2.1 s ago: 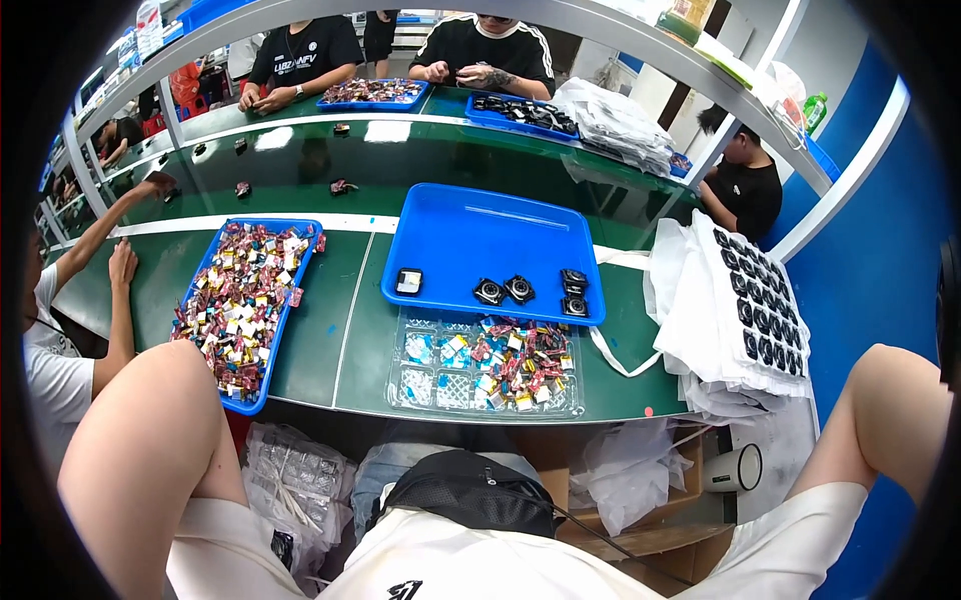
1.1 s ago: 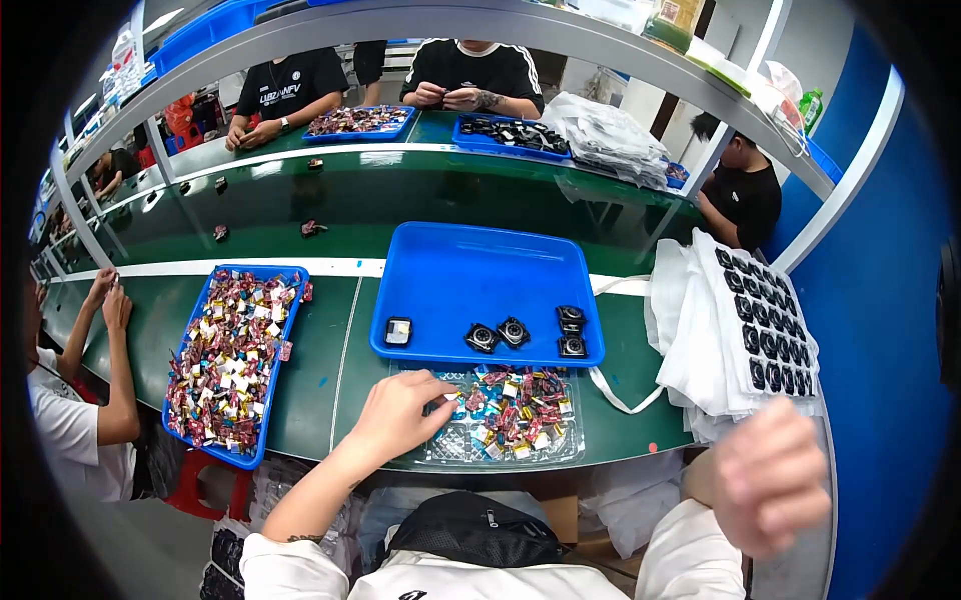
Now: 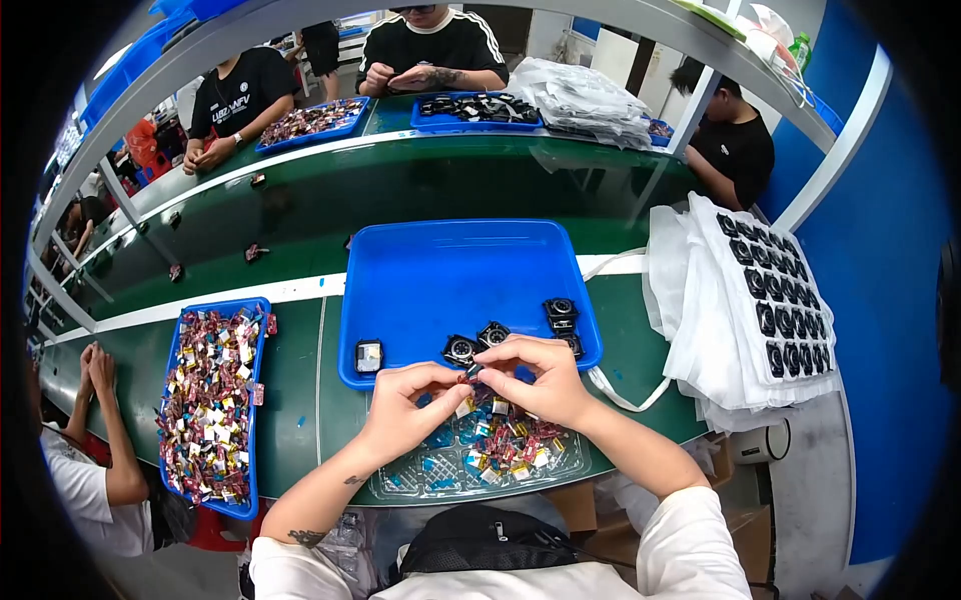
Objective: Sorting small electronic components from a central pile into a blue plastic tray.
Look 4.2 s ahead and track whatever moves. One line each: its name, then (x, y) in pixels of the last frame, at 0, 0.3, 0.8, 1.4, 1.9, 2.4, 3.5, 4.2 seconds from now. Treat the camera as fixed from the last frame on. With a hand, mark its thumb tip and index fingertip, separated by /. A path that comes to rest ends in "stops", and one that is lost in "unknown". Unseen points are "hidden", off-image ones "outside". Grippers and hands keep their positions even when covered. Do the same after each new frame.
black smartwatch case: (494, 334) (494, 334) (494, 334) (494, 334) (494, 334) (494, 334) (504, 360) (477, 393)
red circuit board with battery: (467, 376) (468, 383) (469, 385) (471, 394) (470, 395) (467, 395) (432, 382) (434, 400)
left hand: (465, 390)/(465, 376) (458, 392)/(460, 395) (459, 396)/(472, 392) (472, 427)/(472, 412) (475, 411)/(478, 405) (478, 413)/(485, 408) (449, 381)/(451, 385) (460, 399)/(460, 401)
right hand: (485, 375)/(478, 358) (486, 388)/(483, 379) (495, 392)/(493, 383) (491, 403)/(486, 391) (496, 404)/(487, 393) (500, 391)/(494, 380) (503, 372)/(495, 347) (483, 400)/(470, 373)

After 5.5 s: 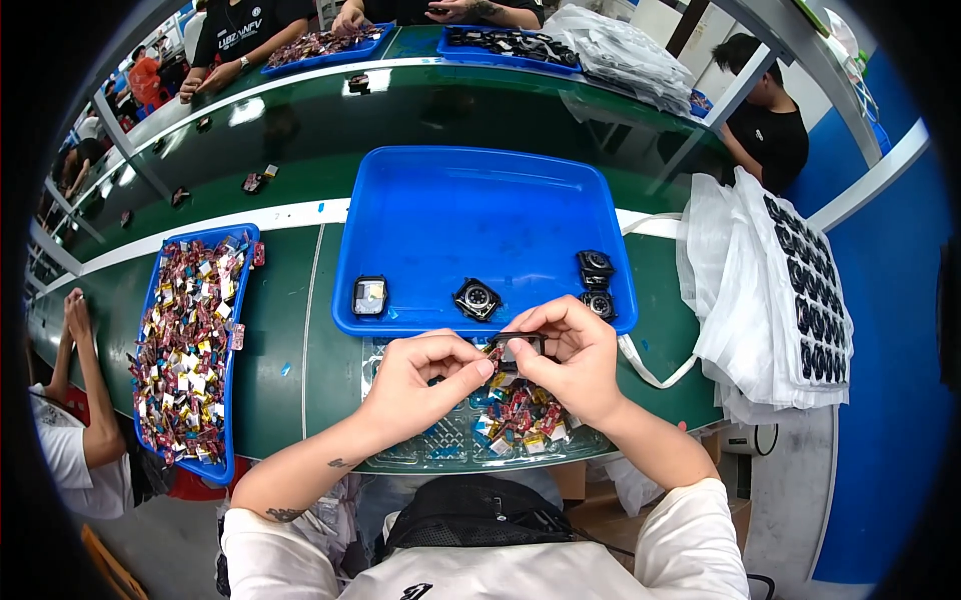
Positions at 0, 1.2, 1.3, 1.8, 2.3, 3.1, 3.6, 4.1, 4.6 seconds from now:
black smartwatch case: (518, 351) (527, 303) (543, 220) (569, 153) (539, 147) stops
red circuit board with battery: (493, 355) (512, 307) (533, 226) (566, 158) (536, 149) stops
red circuit board with battery: hidden hidden hidden hidden hidden (511, 372) (502, 374) (485, 357) (497, 368)
left hand: (486, 367)/(487, 369) (485, 359)/(478, 360) (479, 356)/(472, 361) (494, 376)/(492, 377) (480, 368)/(474, 376) (488, 376)/(491, 360) (484, 382)/(473, 371) (476, 370)/(459, 365) (492, 379)/(489, 370)
right hand: (513, 346)/(524, 328) (534, 300)/(528, 286) (552, 217)/(549, 202) (582, 154)/(584, 147) (530, 358)/(522, 342) (514, 390)/(511, 359) (510, 381)/(515, 364) (521, 358)/(506, 345) (517, 369)/(514, 358)

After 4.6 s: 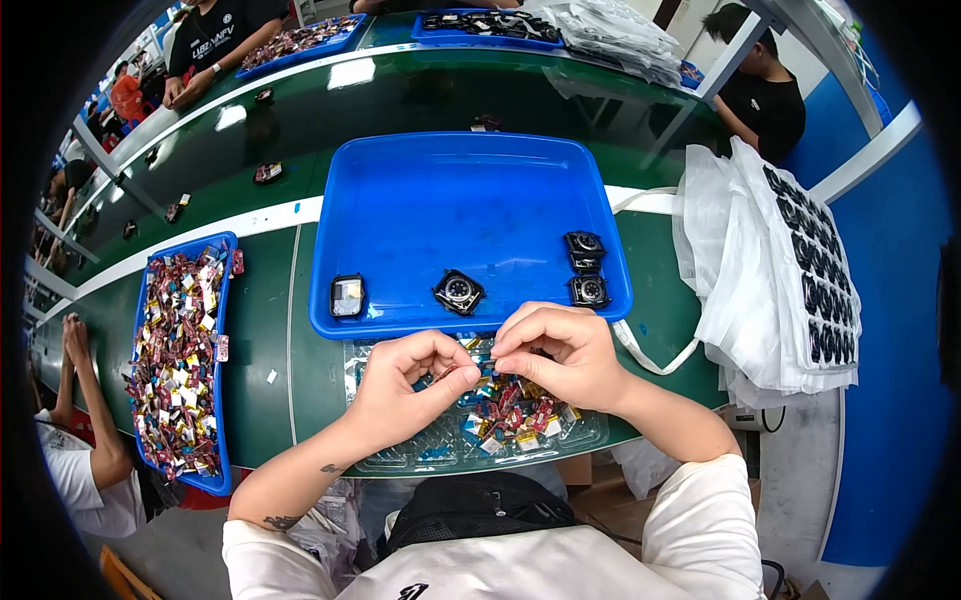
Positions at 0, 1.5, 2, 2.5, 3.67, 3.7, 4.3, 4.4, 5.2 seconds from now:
black smartwatch case: (458, 292) (458, 292) (458, 292) (458, 292) (448, 263) (442, 266) (426, 287) (427, 288) (418, 292)
red circuit board with battery: (480, 364) (460, 370) (482, 372) (424, 346) (398, 316) (398, 314) (408, 317) stops
left hand: (476, 377)/(474, 367) (466, 371)/(464, 370) (472, 376)/(475, 372) (417, 345)/(420, 349) (384, 312)/(387, 322) (384, 312)/(387, 323) (403, 311)/(406, 314) (404, 308)/(409, 309) (403, 308)/(409, 305)
right hand: (502, 365)/(498, 353) (492, 378)/(490, 367) (499, 368)/(493, 372) (494, 366)/(488, 361) (443, 287)/(477, 267) (439, 291)/(473, 271) (425, 274)/(411, 252) (429, 279)/(412, 254) (414, 297)/(414, 269)

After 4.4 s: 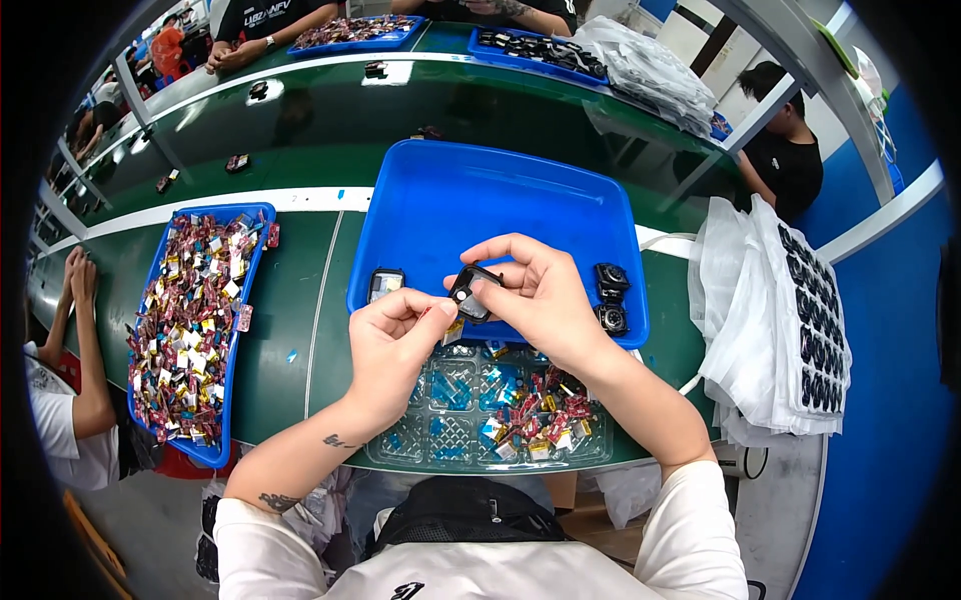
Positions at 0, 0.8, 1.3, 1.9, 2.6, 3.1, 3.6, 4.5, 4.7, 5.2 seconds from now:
black smartwatch case: (476, 292) (470, 295) (476, 276) (483, 282) (477, 295) (594, 144) hidden hidden hidden hidden
red circuit board with battery: (452, 316) (454, 316) (456, 293) (464, 295) (470, 312) (587, 148) hidden hidden hidden hidden
left hand: (448, 308)/(452, 310) (446, 309)/(451, 307) (450, 304)/(451, 302) (462, 314)/(467, 310) (459, 306)/(426, 308) (460, 320)/(457, 346) (474, 328)/(471, 333) (502, 371)/(504, 368) (499, 377)/(502, 374) (501, 379)/(501, 356)
right hand: (476, 285)/(463, 259) (461, 299)/(465, 273) (478, 270)/(465, 249) (478, 277)/(474, 265) (469, 296)/(470, 277) (600, 132)/(598, 131) (551, 185)/(553, 175) (517, 408)/(526, 398) (532, 386)/(538, 378) (537, 375)/(543, 373)

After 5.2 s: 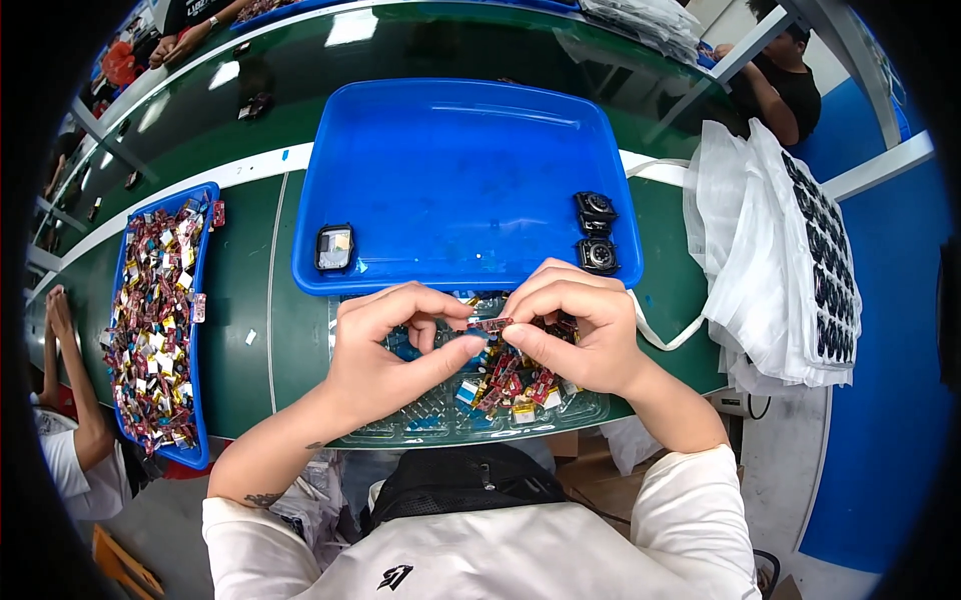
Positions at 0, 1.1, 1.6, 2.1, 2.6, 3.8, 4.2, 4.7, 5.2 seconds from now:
black smartwatch case: (335, 247) (335, 247) (335, 247) (335, 247) (344, 245) (440, 292) (444, 293) (461, 280) (474, 272)
red circuit board with battery: (493, 324) (448, 345) (454, 383) (456, 411) (459, 395) (418, 308) (432, 308) (442, 284) (448, 279)
left hand: (469, 338)/(466, 311) (475, 353)/(473, 337) (484, 403)/(489, 396) (488, 449)/(491, 442) (488, 425)/(490, 419) (424, 290)/(416, 303) (426, 294)/(419, 303) (439, 301)/(429, 294) (442, 299)/(438, 289)
right hand: (511, 331)/(518, 327) (506, 352)/(509, 341) (501, 355)/(515, 352) (451, 294)/(461, 290) (352, 241)/(363, 216) (442, 305)/(425, 265) (448, 297)/(429, 263) (473, 268)/(451, 241) (471, 273)/(459, 246)

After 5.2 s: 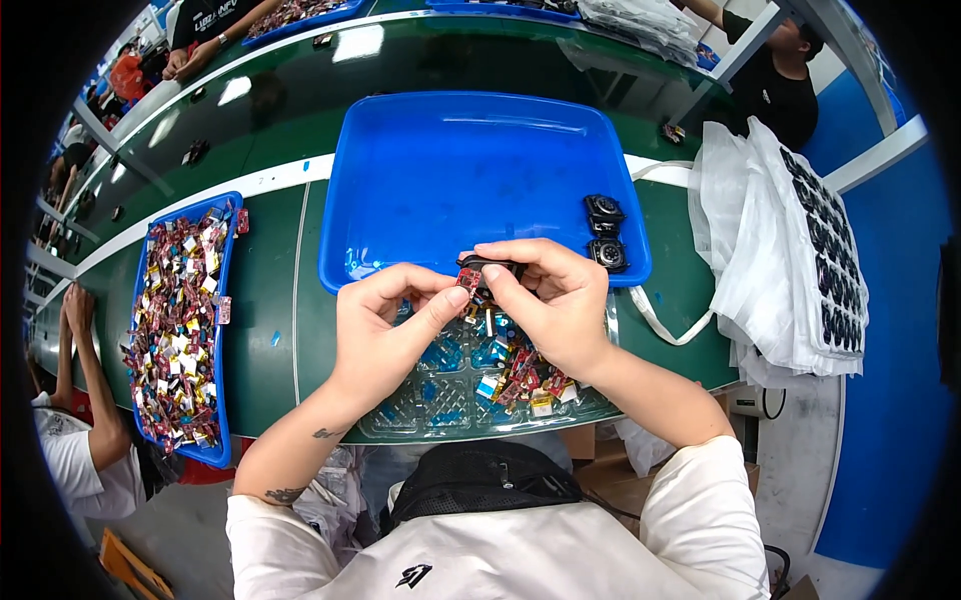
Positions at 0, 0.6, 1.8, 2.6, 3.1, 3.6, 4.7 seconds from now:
black smartwatch case: (493, 271) (488, 295) (502, 92) hidden hidden hidden hidden
red circuit board with battery: (468, 279) (463, 305) hidden hidden hidden hidden hidden
red circuit board with battery: hidden hidden hidden (511, 344) (506, 334) (495, 334) (459, 331)
left hand: (463, 297)/(459, 289) (459, 302)/(433, 291) (488, 330)/(457, 349) (493, 343)/(501, 332) (491, 346)/(482, 343) (494, 350)/(479, 338) (487, 341)/(484, 336)
right hand: (489, 273)/(478, 248) (480, 308)/(475, 273) (520, 75)/(522, 65) (529, 357)/(531, 342) (523, 338)/(524, 327) (526, 329)/(518, 307) (525, 333)/(516, 329)

